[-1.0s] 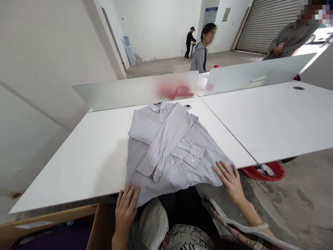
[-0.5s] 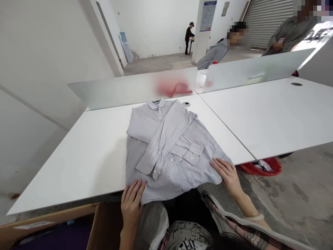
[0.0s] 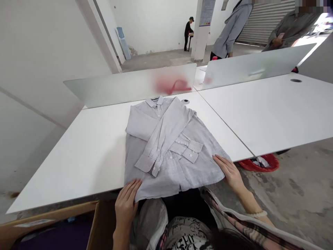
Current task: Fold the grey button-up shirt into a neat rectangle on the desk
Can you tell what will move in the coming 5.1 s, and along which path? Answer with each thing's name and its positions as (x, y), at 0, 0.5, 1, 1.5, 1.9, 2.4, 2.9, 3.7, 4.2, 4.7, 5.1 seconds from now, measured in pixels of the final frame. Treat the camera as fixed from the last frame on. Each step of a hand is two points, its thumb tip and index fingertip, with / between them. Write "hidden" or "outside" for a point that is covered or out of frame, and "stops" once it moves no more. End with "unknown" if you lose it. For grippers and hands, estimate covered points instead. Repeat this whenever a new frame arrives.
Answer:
grey button-up shirt: (166, 146) (166, 146) (166, 146) (166, 146) (166, 146) (169, 151) (176, 167) (169, 135) (163, 126) (163, 132) (162, 129)
left hand: (135, 194)/(142, 182) (135, 198)/(144, 180) (139, 196)/(151, 176) (138, 197)/(150, 178) (132, 199)/(145, 183) (125, 207)/(138, 190) (126, 228)/(139, 214) (108, 137)/(107, 143) (128, 110)/(127, 114) (141, 117)/(137, 117) (141, 114)/(138, 118)
right hand: (221, 169)/(214, 158) (222, 171)/(210, 161) (224, 169)/(212, 162) (218, 167)/(208, 161) (222, 168)/(212, 160) (232, 171)/(221, 162) (250, 186)/(231, 179) (234, 114)/(231, 116) (190, 97)/(189, 100) unknown

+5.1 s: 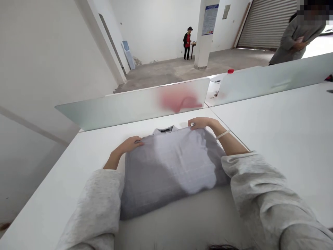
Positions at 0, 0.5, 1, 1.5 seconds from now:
grey button-up shirt: (172, 170) (171, 167) (175, 163) (175, 163)
left hand: (144, 142)/(141, 146) (144, 138)/(144, 141) (148, 141)/(147, 135) (166, 169)/(164, 156)
right hand: (192, 130)/(190, 128) (191, 128)/(183, 124) (187, 133)/(185, 125) (184, 170)/(180, 158)

